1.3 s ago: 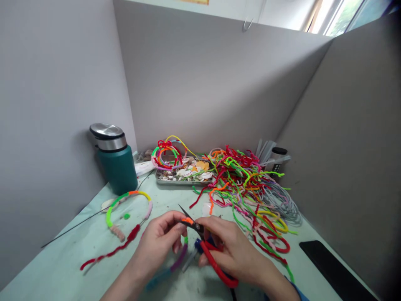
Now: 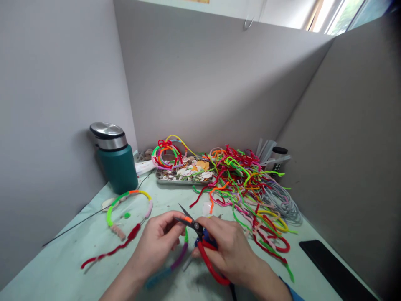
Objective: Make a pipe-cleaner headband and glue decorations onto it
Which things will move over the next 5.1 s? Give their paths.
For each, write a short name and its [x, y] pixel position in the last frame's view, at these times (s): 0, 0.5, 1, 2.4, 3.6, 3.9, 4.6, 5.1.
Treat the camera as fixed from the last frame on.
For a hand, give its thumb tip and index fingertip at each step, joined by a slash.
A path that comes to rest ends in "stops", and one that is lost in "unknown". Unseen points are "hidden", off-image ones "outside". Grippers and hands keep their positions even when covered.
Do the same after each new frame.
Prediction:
multicolored pipe-cleaner headband with blue and orange ends: [180, 239] [181, 239] [180, 238] [181, 236] [180, 248] [180, 239] stops
small orange pipe-cleaner piece: [188, 219] [184, 219] [184, 216] [186, 220] [188, 231] [186, 221] stops
scissors with red and yellow handles: [207, 247] [212, 239] [229, 222] [239, 219] stops
left hand: [185, 223]/[189, 224] [187, 219]/[185, 229] [186, 216]/[186, 222] [188, 216]/[184, 229] [191, 233]/[188, 241] [187, 220]/[186, 231] [184, 216]/[184, 226] [185, 216]/[184, 227]
right hand: [195, 250]/[196, 228] [200, 241]/[197, 237] [227, 218]/[221, 203] [191, 220]/[190, 226] [188, 234]/[191, 227] [188, 220]/[192, 222] [189, 222]/[185, 220] [190, 223]/[186, 221]

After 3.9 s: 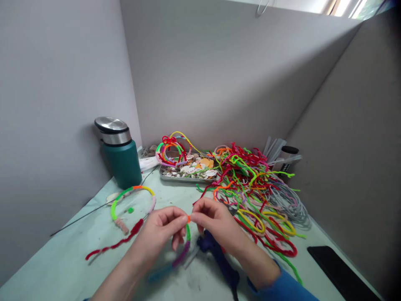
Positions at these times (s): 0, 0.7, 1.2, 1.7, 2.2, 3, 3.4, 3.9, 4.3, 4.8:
small orange pipe-cleaner piece: [189, 219] [187, 216] [187, 218] [187, 215] [187, 216] [188, 217] [187, 218] [185, 217] [180, 213] [180, 212]
blue hot glue gun: [215, 250] [215, 250] [215, 250] [215, 250] [215, 250] [215, 250] [215, 250] [215, 250] [214, 245] [261, 245]
left hand: [190, 218]/[188, 229] [186, 214]/[186, 225] [188, 215]/[187, 225] [187, 214]/[190, 218] [187, 215]/[189, 213] [190, 216]/[188, 221] [187, 216]/[186, 224] [185, 214]/[182, 218] [181, 211]/[177, 213] [180, 212]/[177, 211]
right hand: [191, 219]/[195, 221] [192, 221]/[188, 218] [193, 221]/[189, 220] [194, 219]/[189, 220] [194, 214]/[191, 216] [190, 214]/[191, 221] [188, 216]/[190, 223] [208, 216]/[212, 223] [220, 263]/[221, 250] [249, 246]/[235, 237]

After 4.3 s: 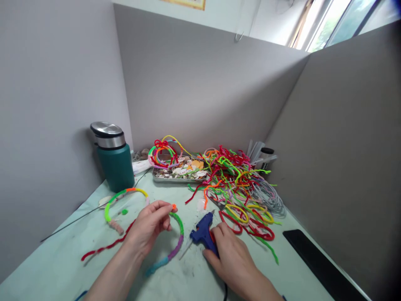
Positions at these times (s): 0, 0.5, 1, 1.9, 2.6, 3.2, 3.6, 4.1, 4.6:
multicolored pipe-cleaner headband with blue and orange ends: [174, 229] [171, 230] [172, 224] [174, 224] [175, 223] [175, 224] [175, 223] [172, 222] [165, 225]
small orange pipe-cleaner piece: [174, 207] [175, 207] [173, 206] [177, 209] [178, 209] [177, 208] [177, 209] [173, 205] [165, 200]
blue hot glue gun: [206, 234] [240, 227] [200, 219] [199, 223] [200, 224] [201, 226] [200, 228] [198, 228] [197, 237]
left hand: [175, 205]/[172, 208] [175, 206]/[172, 206] [174, 205]/[172, 207] [179, 206]/[174, 208] [179, 207]/[174, 209] [179, 207]/[173, 209] [178, 207]/[173, 208] [173, 203]/[168, 204] [165, 199]/[160, 200]
right hand: [211, 250]/[211, 240] [233, 228]/[222, 224] [201, 236]/[188, 234] [198, 245]/[186, 244] [198, 245]/[186, 244] [197, 245]/[185, 243] [197, 247]/[185, 243] [198, 244]/[199, 234] [186, 219]/[190, 215]

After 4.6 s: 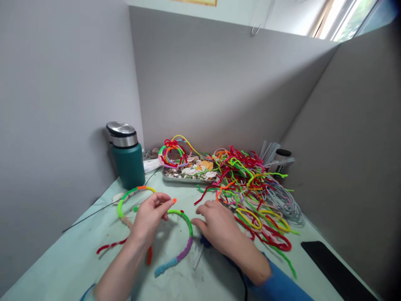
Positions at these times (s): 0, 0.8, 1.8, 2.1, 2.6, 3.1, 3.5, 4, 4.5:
multicolored pipe-cleaner headband with blue and orange ends: [175, 226] [179, 213] [181, 210] [180, 208] [180, 205] [177, 208] [179, 208] [177, 209] [179, 202]
small orange pipe-cleaner piece: [175, 201] [173, 198] [174, 199] [175, 196] [175, 195] [171, 199] [171, 199] [171, 200] [171, 193]
left hand: [175, 200]/[170, 200] [170, 202]/[176, 194] [169, 204]/[176, 193] [169, 204]/[176, 196] [165, 207]/[176, 194] [169, 204]/[172, 198] [170, 203]/[171, 195] [170, 204]/[174, 198] [170, 199]/[168, 194]
right hand: [196, 221]/[200, 218] [192, 208]/[192, 210] [194, 205]/[194, 208] [195, 204]/[193, 207] [196, 201]/[194, 205] [193, 204]/[190, 207] [193, 205]/[191, 207] [191, 206]/[190, 208] [194, 200]/[192, 200]

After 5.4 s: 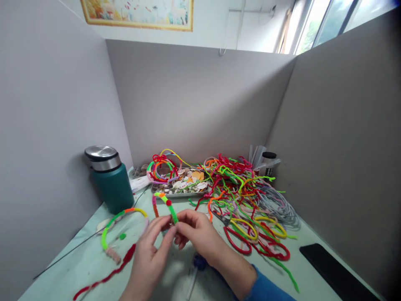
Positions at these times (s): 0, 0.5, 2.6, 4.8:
multicolored pipe-cleaner headband with blue and orange ends: [166, 210] [168, 212] [174, 210] hidden
small orange pipe-cleaner piece: [163, 196] [168, 197] [177, 201] hidden
left hand: [171, 228]/[172, 219] [173, 227]/[177, 220] [182, 234]/[181, 239] unknown
right hand: [173, 224]/[170, 225] [176, 223]/[174, 221] [183, 227]/[178, 227] [271, 173]/[273, 173]

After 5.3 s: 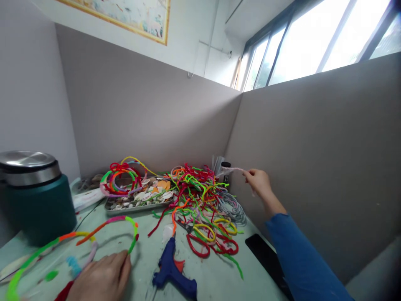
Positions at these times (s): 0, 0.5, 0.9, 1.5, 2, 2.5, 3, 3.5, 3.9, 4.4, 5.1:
scissors with red and yellow handles: [198, 237] [198, 237] [198, 237] [198, 237] [198, 237] [198, 237] [200, 239] [203, 241] [177, 258] [158, 270] [157, 272]
pale pink pipe cleaner: [238, 170] [179, 197] [159, 215] [159, 229] [166, 220] [161, 201] [155, 198] [158, 198] [155, 196] [152, 197] [160, 200]
right hand: [243, 173]/[242, 178] [183, 200]/[187, 208] [174, 215]/[178, 223] [174, 222]/[182, 230] [179, 214]/[181, 222] [197, 214]/[199, 220] [204, 236]/[197, 227] [193, 249]/[190, 221] [166, 274]/[162, 245] [142, 293]/[141, 269] [139, 284]/[145, 278]

